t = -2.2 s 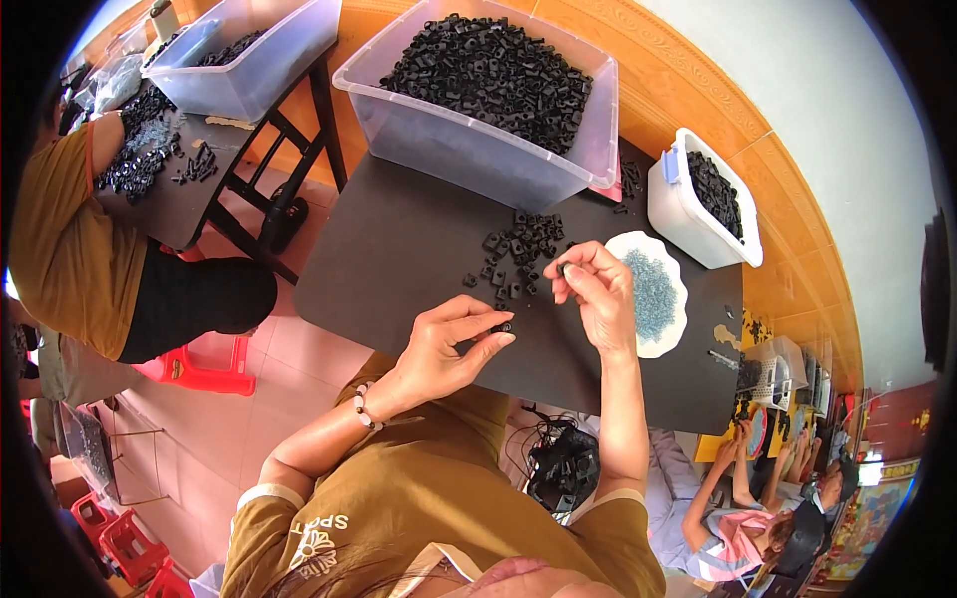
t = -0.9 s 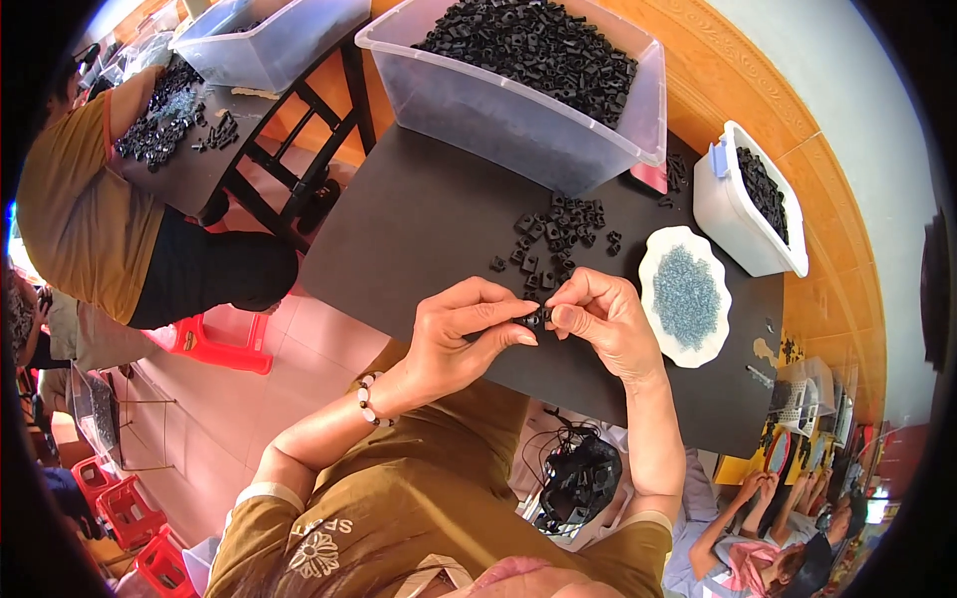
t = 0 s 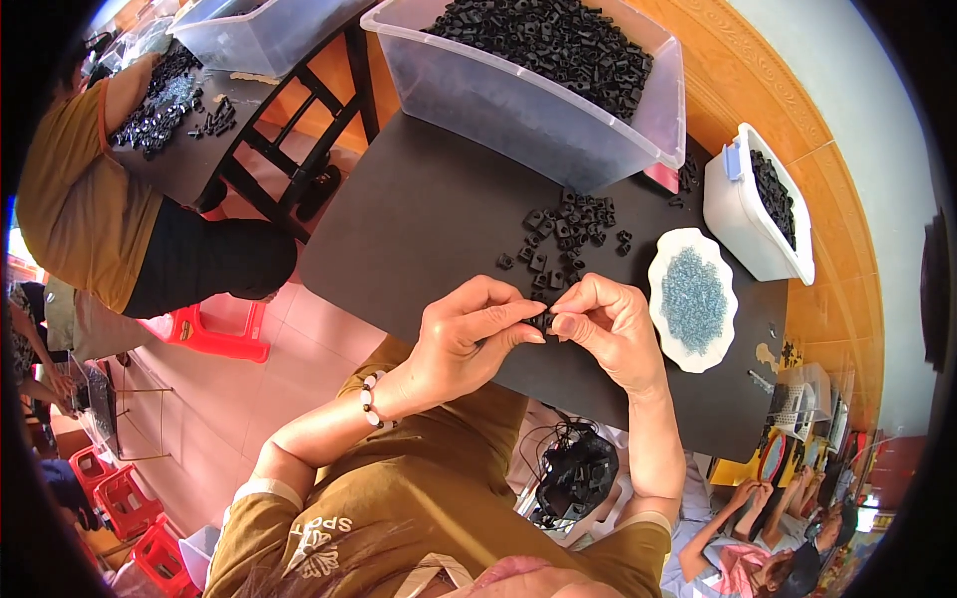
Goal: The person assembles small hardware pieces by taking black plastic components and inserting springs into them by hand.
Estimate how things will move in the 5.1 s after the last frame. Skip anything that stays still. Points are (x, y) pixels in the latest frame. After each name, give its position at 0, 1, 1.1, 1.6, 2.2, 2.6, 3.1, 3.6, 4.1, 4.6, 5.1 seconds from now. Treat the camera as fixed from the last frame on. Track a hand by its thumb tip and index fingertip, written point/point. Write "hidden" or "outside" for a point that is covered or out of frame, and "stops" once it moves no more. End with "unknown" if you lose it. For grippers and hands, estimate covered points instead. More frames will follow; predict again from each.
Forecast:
right hand: (551, 323)/(564, 321) (548, 312)/(550, 319) (568, 301)/(550, 308) (568, 305)/(511, 318) (558, 310)/(517, 328) (591, 282)/(548, 301) (551, 312)/(555, 313) (804, 196)/(806, 198) (593, 271)/(595, 253) (579, 273)/(581, 257) (568, 274)/(565, 255)

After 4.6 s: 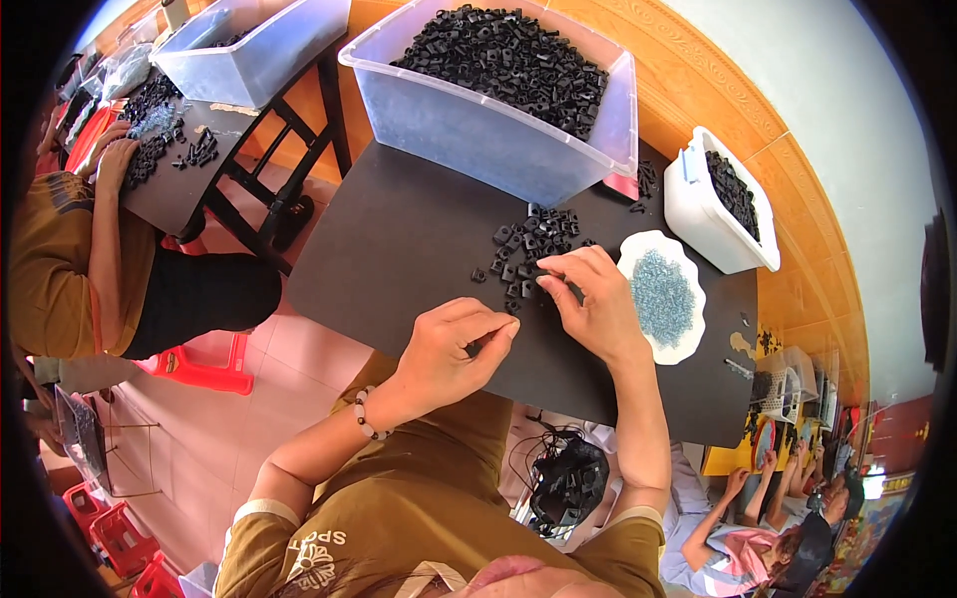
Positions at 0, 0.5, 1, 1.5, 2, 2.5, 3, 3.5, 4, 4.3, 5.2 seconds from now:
black plastic housing: hidden (525, 273) (507, 308) (508, 314) (506, 305) (508, 311) (509, 313) (508, 314) (509, 305) (506, 307) (500, 305)
small metal spring: hidden hidden hidden hidden hidden hidden (658, 242) (659, 248) (525, 297) (512, 304) hidden
left hand: (509, 329)/(511, 323) (511, 326)/(512, 317) (511, 320)/(512, 292) (506, 324)/(512, 291) (499, 317)/(505, 294) (504, 321)/(509, 297) (506, 324)/(510, 299) (507, 327)/(512, 300) (503, 319)/(507, 294) (501, 319)/(506, 295) (498, 317)/(498, 291)
right hand: (548, 280)/(548, 266) (537, 283)/(533, 265) (524, 322)/(520, 305) (518, 324)/(517, 303) (677, 269)/(678, 270) (652, 244)/(658, 247) (661, 243)/(666, 243) (664, 252)/(660, 243) (533, 303)/(541, 291) (518, 314)/(523, 301) (558, 280)/(558, 270)

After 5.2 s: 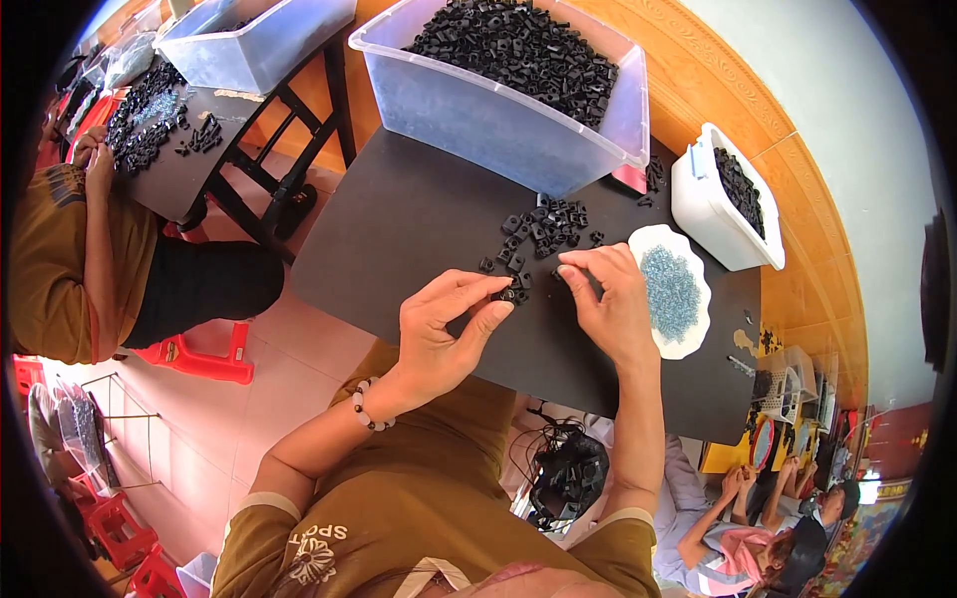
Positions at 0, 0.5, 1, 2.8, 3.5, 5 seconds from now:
black plastic housing: (508, 295) (510, 294) (515, 301) (514, 300) (516, 301) (523, 315)
black plastic cap: (558, 274) (559, 271) (561, 269) (550, 289) (559, 273) (535, 310)
left hand: (506, 307)/(507, 281) (507, 308)/(507, 281) (511, 315)/(515, 287) (511, 313)/(516, 285) (513, 313)/(517, 286) (520, 325)/(521, 299)
right hand: (566, 271)/(567, 261) (549, 277)/(550, 261) (564, 279)/(569, 262) (553, 296)/(549, 276) (560, 277)/(564, 268) (535, 316)/(539, 303)

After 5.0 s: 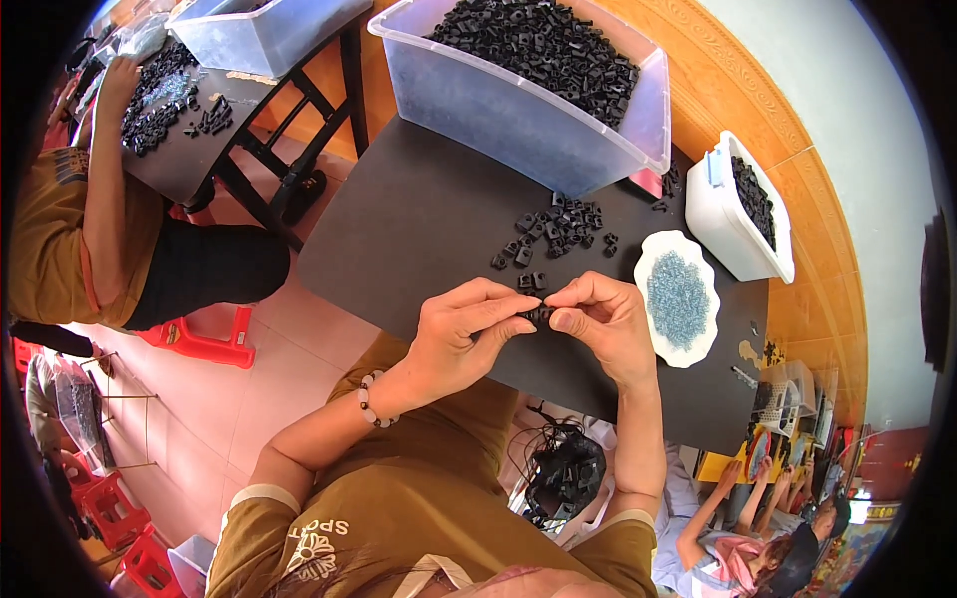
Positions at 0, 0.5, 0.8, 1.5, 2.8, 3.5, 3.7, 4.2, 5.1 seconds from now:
black plastic housing: (534, 315) (531, 316) (530, 318) (532, 314) (539, 327) (558, 290) (715, 202) hidden hidden
black plastic cap: (546, 311) (540, 312) (537, 315) (539, 311) (545, 325) (567, 289) (722, 202) hidden hidden
left hand: (530, 325)/(533, 299) (525, 324)/(533, 301) (519, 322)/(533, 302) (519, 320)/(531, 297) (534, 332)/(548, 305) (531, 311)/(534, 291) (516, 314)/(519, 309) (521, 306)/(526, 303) (524, 304)/(527, 280)
right hand: (547, 317)/(550, 304) (541, 316)/(545, 309) (538, 320)/(544, 315) (539, 311)/(538, 302) (560, 300)/(520, 319) (576, 278)/(575, 281) (728, 206)/(723, 207) (585, 270)/(588, 246) (534, 310)/(539, 285)

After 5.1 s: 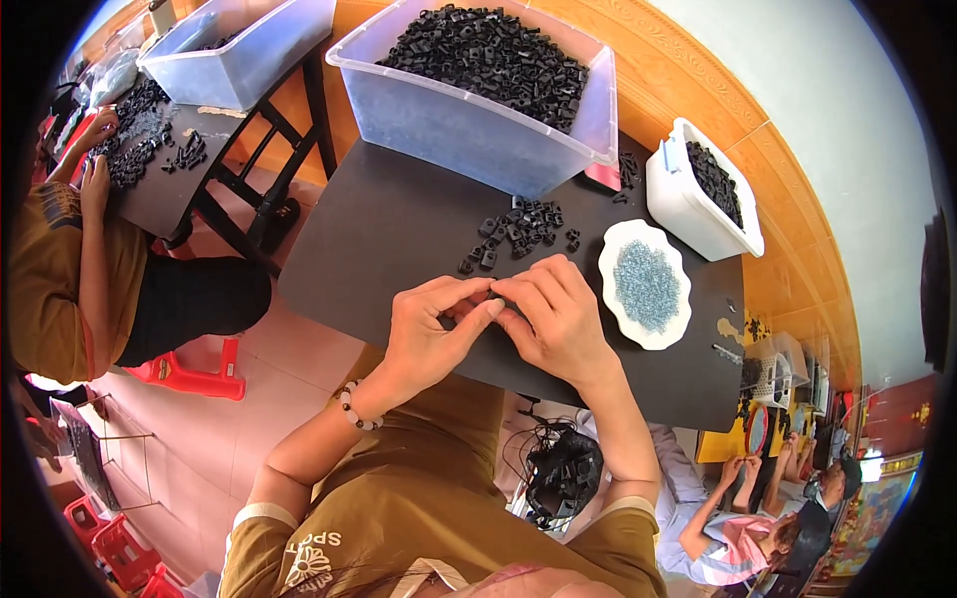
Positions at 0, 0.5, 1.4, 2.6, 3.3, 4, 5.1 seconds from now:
small metal spring: hidden hidden (621, 246) (500, 291) hidden hidden hidden
black plastic cap: hidden hidden hidden hidden (571, 246) (568, 242) (557, 263)
left hand: (493, 304)/(494, 281) (474, 294)/(487, 282) (483, 301)/(491, 281) (491, 309)/(494, 283) (491, 310)/(493, 283) (499, 322)/(500, 293) (497, 322)/(500, 295)
right hand: (504, 309)/(505, 285) (642, 252)/(644, 242) (628, 246)/(633, 245) (507, 293)/(505, 282) (592, 241)/(594, 236) (568, 245)/(579, 243) (569, 269)/(584, 258)

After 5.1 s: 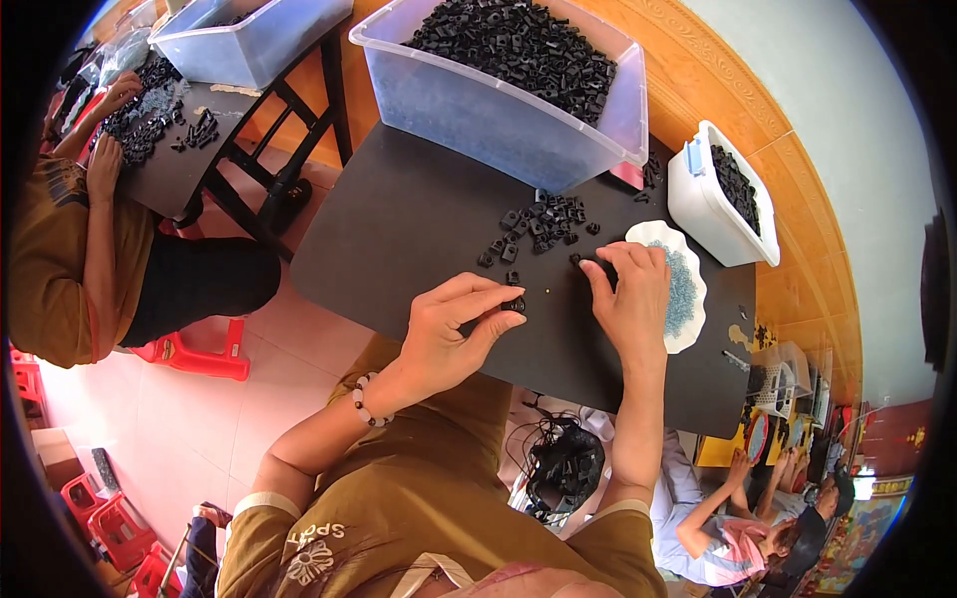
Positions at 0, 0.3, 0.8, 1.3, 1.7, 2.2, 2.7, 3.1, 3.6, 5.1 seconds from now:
black plastic cap: (576, 259) (577, 258) (561, 266) (562, 282) (567, 279) (545, 305) (534, 312) (538, 309) (532, 311) (524, 313)
right hand: (587, 266)/(603, 256) (583, 264)/(594, 255) (560, 275)/(566, 264) (568, 283)/(568, 280) (568, 284)/(569, 274) (553, 302)/(546, 297) (539, 312)/(541, 311) (544, 309)/(549, 306) (535, 310)/(542, 313) (526, 309)/(534, 318)

